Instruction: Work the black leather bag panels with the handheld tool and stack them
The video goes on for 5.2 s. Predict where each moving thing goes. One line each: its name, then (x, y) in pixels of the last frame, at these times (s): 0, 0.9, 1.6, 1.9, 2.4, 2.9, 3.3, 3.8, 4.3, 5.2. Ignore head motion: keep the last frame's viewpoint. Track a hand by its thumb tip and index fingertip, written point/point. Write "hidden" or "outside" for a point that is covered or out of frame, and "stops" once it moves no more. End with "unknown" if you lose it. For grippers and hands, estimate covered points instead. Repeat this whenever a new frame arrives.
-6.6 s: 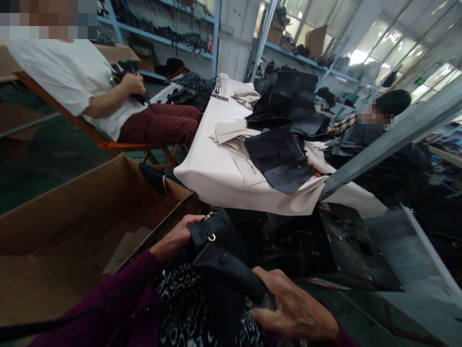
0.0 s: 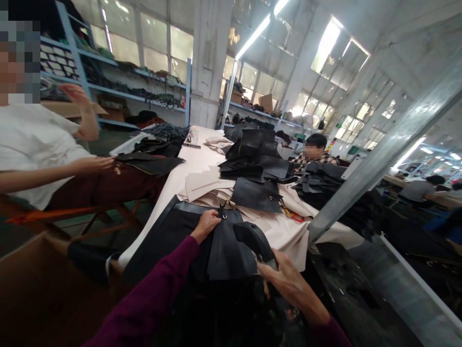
black handheld tool with hose: (258, 242) (235, 213) (250, 207) (264, 218) (295, 245) (292, 278) (249, 253) (260, 243) (271, 234) (292, 275)
black leather bag panel: hidden (193, 241) (195, 241) (197, 241) (201, 206) (206, 215) (204, 213) (202, 213) (205, 212) (200, 186)
right hand: (259, 262)/(260, 268) (237, 225)/(239, 227) (248, 219)/(250, 223) (265, 235)/(268, 239) (297, 266)/(300, 274) (300, 312)/(306, 323) (250, 274)/(253, 276) (259, 264)/(261, 267) (268, 254)/(271, 258) (293, 306)/(298, 314)

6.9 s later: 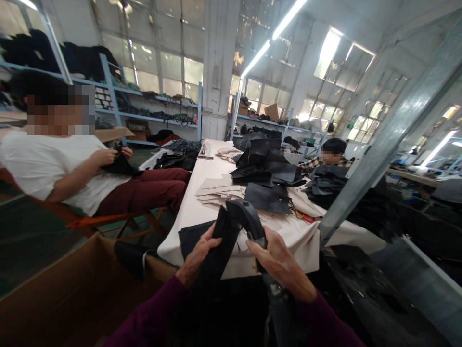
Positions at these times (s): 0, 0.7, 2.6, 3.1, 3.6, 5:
black handheld tool with hose: (251, 221) (252, 228) hidden hidden (303, 237) hidden
black leather bag panel: (213, 251) (213, 257) (207, 178) stops
black leather bag panel: (267, 198) (267, 198) (272, 193) (267, 190) (252, 217) (246, 258)
left hand: (224, 238)/(226, 220) (217, 248)/(222, 223) (264, 193)/(266, 188) (275, 194)/(277, 196) (255, 198)/(251, 199) (244, 236)/(245, 227)
right hand: (250, 245)/(253, 246) (251, 253)/(254, 255) unknown

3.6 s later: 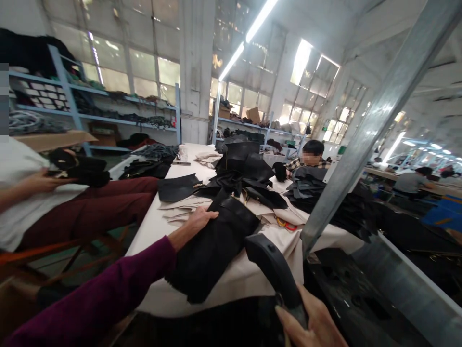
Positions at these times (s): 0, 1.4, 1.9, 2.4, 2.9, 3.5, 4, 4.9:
black handheld tool with hose: (277, 268) hidden (270, 274) (256, 257) (221, 236) (224, 232) (231, 249) (268, 265)
black leather bag panel: (213, 246) (199, 315) (182, 267) (186, 257) (167, 269) (159, 281) (165, 283) (141, 192)
left hand: (222, 215)/(218, 217) (204, 273)/(209, 255) (166, 245)/(163, 237) (219, 227)/(216, 225) (206, 241)/(208, 226) (199, 260)/(208, 241) (184, 244)/(194, 225) (191, 207)/(204, 204)

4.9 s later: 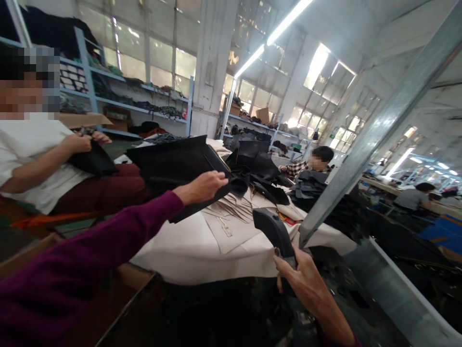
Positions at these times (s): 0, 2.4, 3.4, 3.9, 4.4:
black handheld tool with hose: (276, 233) (248, 235) (274, 263) (248, 248) (217, 231)
black leather bag panel: (182, 172) (198, 213) (205, 219) (211, 223) (209, 243)
left hand: (216, 189)/(225, 188) (222, 240)/(222, 217) (190, 204)/(188, 201) (195, 207)/(195, 205) (199, 226)/(204, 215)
right hand: (274, 255)/(278, 260) (246, 253)/(247, 256) (275, 290)/(277, 296) unknown

